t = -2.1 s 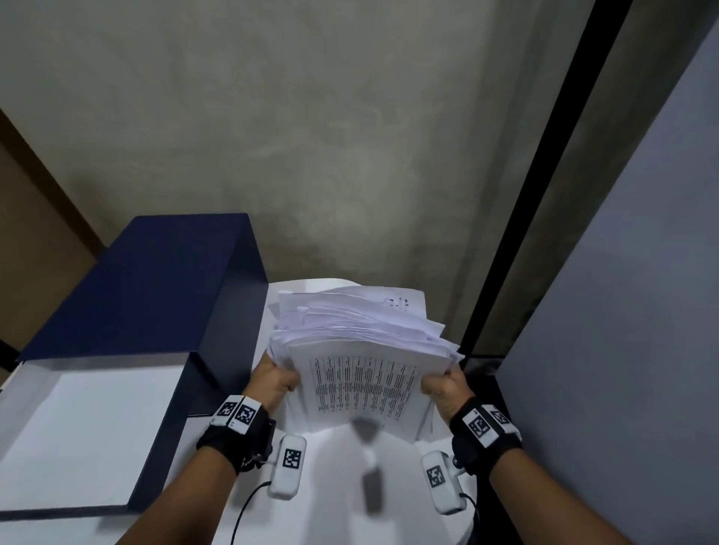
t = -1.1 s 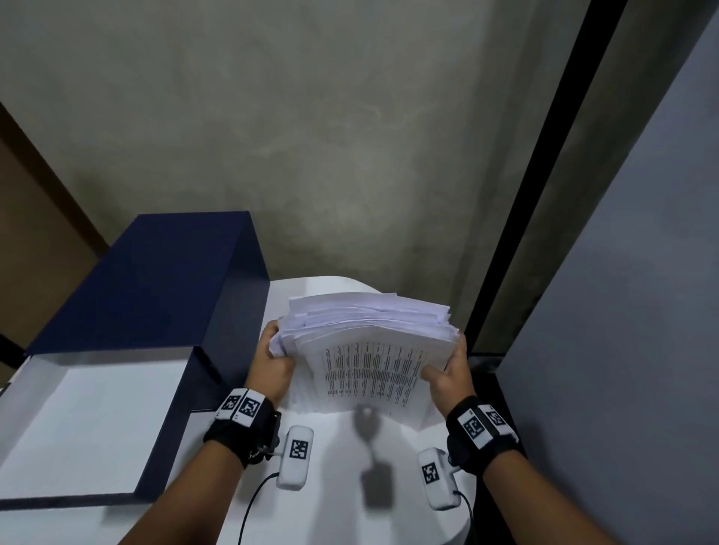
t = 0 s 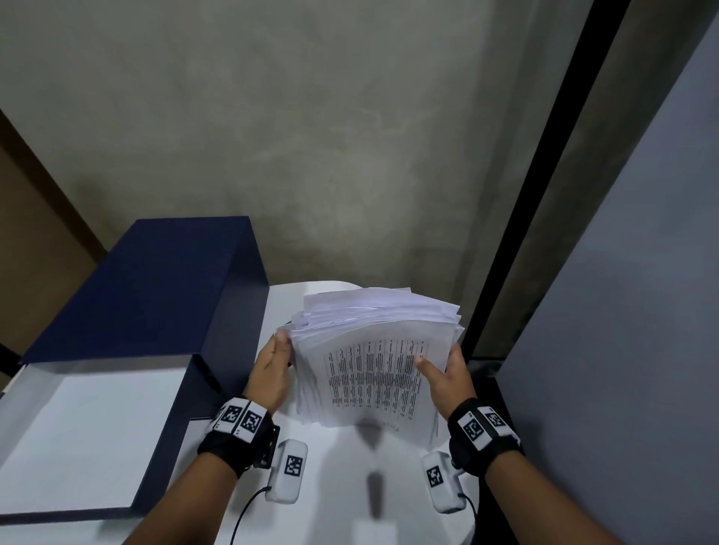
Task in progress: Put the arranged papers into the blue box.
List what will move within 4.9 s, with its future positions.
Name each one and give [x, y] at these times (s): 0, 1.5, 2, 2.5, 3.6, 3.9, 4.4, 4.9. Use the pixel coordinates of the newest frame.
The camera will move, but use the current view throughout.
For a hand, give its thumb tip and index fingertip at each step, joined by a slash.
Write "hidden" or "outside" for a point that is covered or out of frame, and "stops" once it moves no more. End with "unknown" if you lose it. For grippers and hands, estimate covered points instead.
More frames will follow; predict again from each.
stack of printed white papers: [371, 363] [368, 365] [368, 369] [369, 359] [370, 358] [371, 359] [374, 357] [359, 390]
left hand: [285, 326]/[309, 320] [321, 360]/[308, 325] [306, 375]/[313, 330] [311, 304]/[314, 312] [329, 375]/[300, 305] [337, 375]/[308, 309] [351, 337]/[338, 281] [323, 332]/[316, 364]
right hand: [418, 360]/[428, 336] [421, 367]/[433, 330] [421, 376]/[425, 334] [409, 336]/[431, 312] [416, 352]/[447, 314] [425, 343]/[432, 322] [404, 321]/[396, 306] [395, 341]/[389, 332]

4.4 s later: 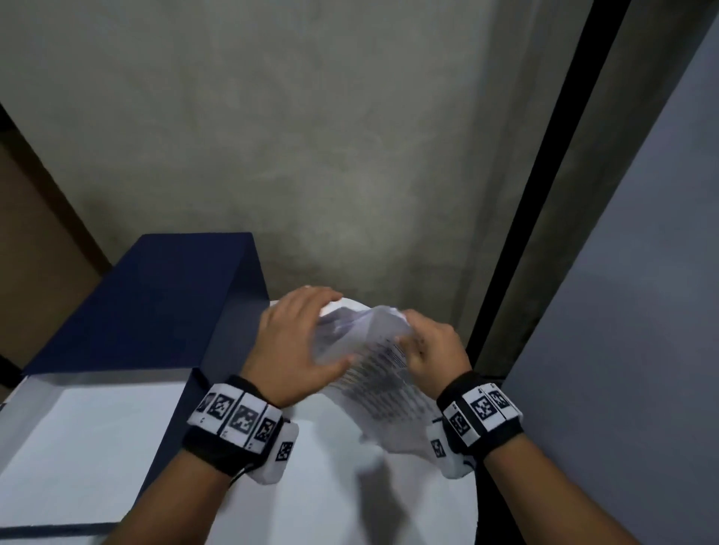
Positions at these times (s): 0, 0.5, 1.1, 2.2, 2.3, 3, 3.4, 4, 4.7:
stack of printed white papers: [371, 373] [356, 405] [376, 400] [357, 392] [356, 392] [359, 395] [357, 365] [357, 388] [356, 375]
left hand: [348, 353]/[337, 298] [321, 347]/[314, 379] [315, 398]/[314, 356] [322, 377]/[308, 351] [320, 376]/[308, 351] [322, 377]/[312, 360] [315, 339]/[313, 333] [316, 396]/[293, 367] [307, 373]/[305, 369]
right hand: [401, 338]/[393, 322] [392, 357]/[387, 348] [428, 352]/[432, 327] [399, 331]/[405, 332] [402, 328]/[406, 333] [402, 365]/[418, 326] [408, 348]/[412, 331] [411, 399]/[415, 369] [406, 392]/[412, 370]

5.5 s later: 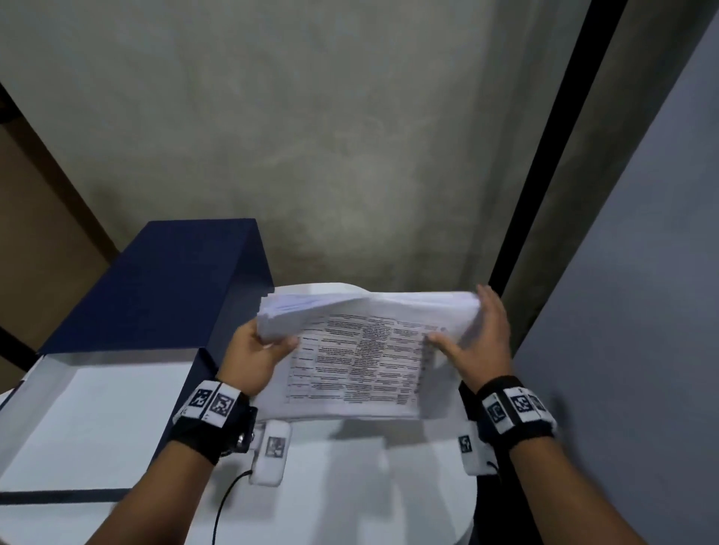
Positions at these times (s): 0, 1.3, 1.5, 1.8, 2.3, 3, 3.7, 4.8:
stack of printed white papers: [365, 354] [361, 390] [361, 389] [361, 393] [360, 394] [361, 351] [361, 370] [361, 364]
left hand: [301, 342]/[298, 321] [288, 355]/[293, 360] [288, 355]/[294, 359] [288, 355]/[293, 363] [292, 384]/[288, 375] [318, 325]/[287, 294] [313, 369]/[310, 332] [307, 308]/[313, 308]
right hand: [428, 333]/[470, 287] [437, 356]/[437, 363] [436, 357]/[436, 363] [440, 360]/[438, 364] [437, 355]/[440, 353] [405, 325]/[403, 304] [417, 368]/[419, 334] [414, 312]/[412, 320]

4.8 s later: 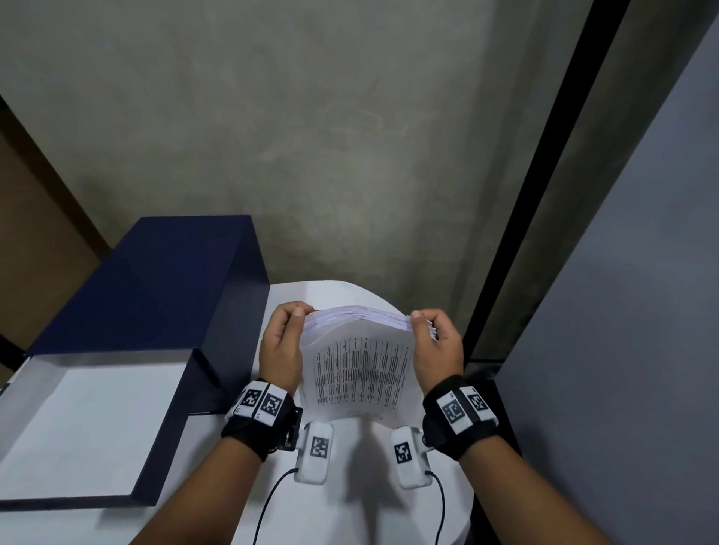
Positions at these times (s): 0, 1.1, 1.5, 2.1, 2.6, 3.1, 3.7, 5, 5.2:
stack of printed white papers: [359, 366] [356, 364] [352, 366] [352, 366] [347, 370] [372, 348] [372, 351] [361, 359] [361, 368]
left hand: [304, 308]/[310, 309] [309, 370]/[302, 336] [297, 316]/[298, 314] [297, 321]/[301, 323] [317, 352]/[302, 327] [307, 330]/[313, 330] [320, 345]/[318, 339] [322, 355]/[312, 341] [322, 359]/[307, 341]
right hand: [414, 313]/[412, 322] [405, 371]/[411, 346] [407, 330]/[413, 322] [408, 323]/[409, 326] [411, 318]/[410, 315] [278, 364]/[292, 309] [299, 366]/[306, 306] [402, 352]/[408, 336] [404, 366]/[412, 346]

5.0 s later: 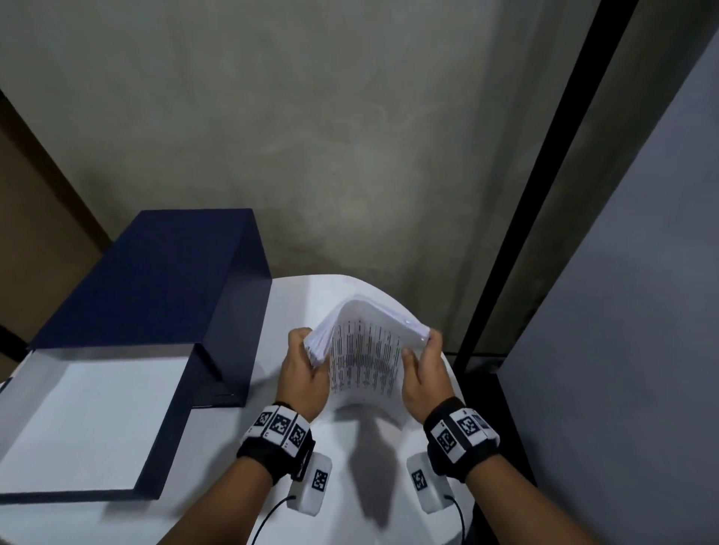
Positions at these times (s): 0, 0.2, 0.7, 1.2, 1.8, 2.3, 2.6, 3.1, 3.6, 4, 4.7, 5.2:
stack of printed white papers: [364, 355] [364, 364] [360, 366] [359, 367] [363, 373] [366, 369] [378, 379] [358, 373] [363, 382] [362, 379] [362, 377] [358, 367]
left hand: [325, 350]/[314, 337] [324, 355]/[310, 336] [322, 330]/[311, 321] [318, 337]/[303, 320] [317, 371]/[309, 356] [326, 348]/[335, 330] [298, 371]/[266, 340] [300, 384]/[297, 379] [297, 362]/[293, 360] [291, 354]/[291, 359] [300, 378]/[287, 354] [337, 337]/[359, 323]
right hand: [405, 348]/[411, 332] [408, 362]/[416, 342] [403, 345]/[423, 322] [407, 346]/[423, 322] [411, 367]/[421, 340] [423, 332]/[396, 321] [454, 338]/[443, 316] [428, 405]/[424, 389] [425, 381]/[440, 362] [438, 363]/[439, 362] [439, 357]/[439, 361] [371, 346]/[361, 316]

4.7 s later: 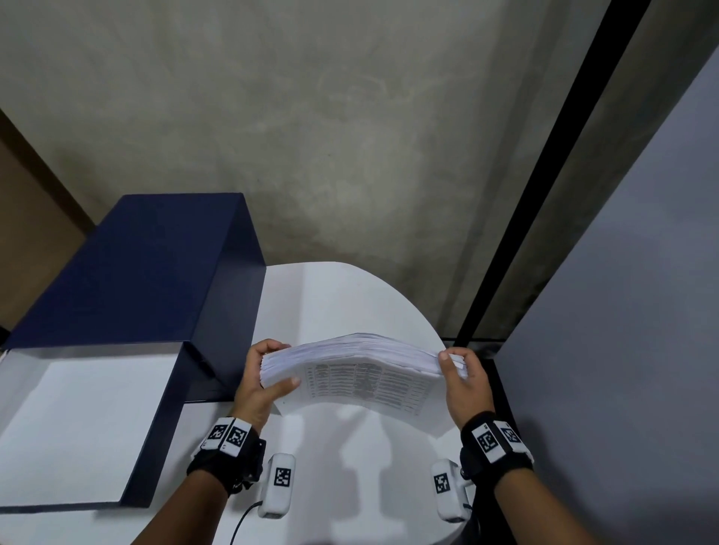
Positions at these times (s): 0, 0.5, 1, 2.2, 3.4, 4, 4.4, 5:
stack of printed white papers: [362, 374] [357, 367] [363, 355] [351, 359] [353, 351] [355, 350] [352, 353] [348, 319]
left hand: [297, 377]/[283, 350] [336, 335]/[359, 321] [313, 304]/[296, 279] [299, 332]/[294, 311] [309, 355]/[294, 326] [308, 346]/[294, 322] [307, 375]/[296, 351] [285, 390]/[283, 364]
right hand: [443, 353]/[443, 358] [372, 344]/[360, 313] [414, 308]/[412, 285] [399, 338]/[406, 315] [397, 347]/[401, 327] [400, 348]/[406, 328] [397, 369]/[401, 350] [393, 324]/[400, 295]

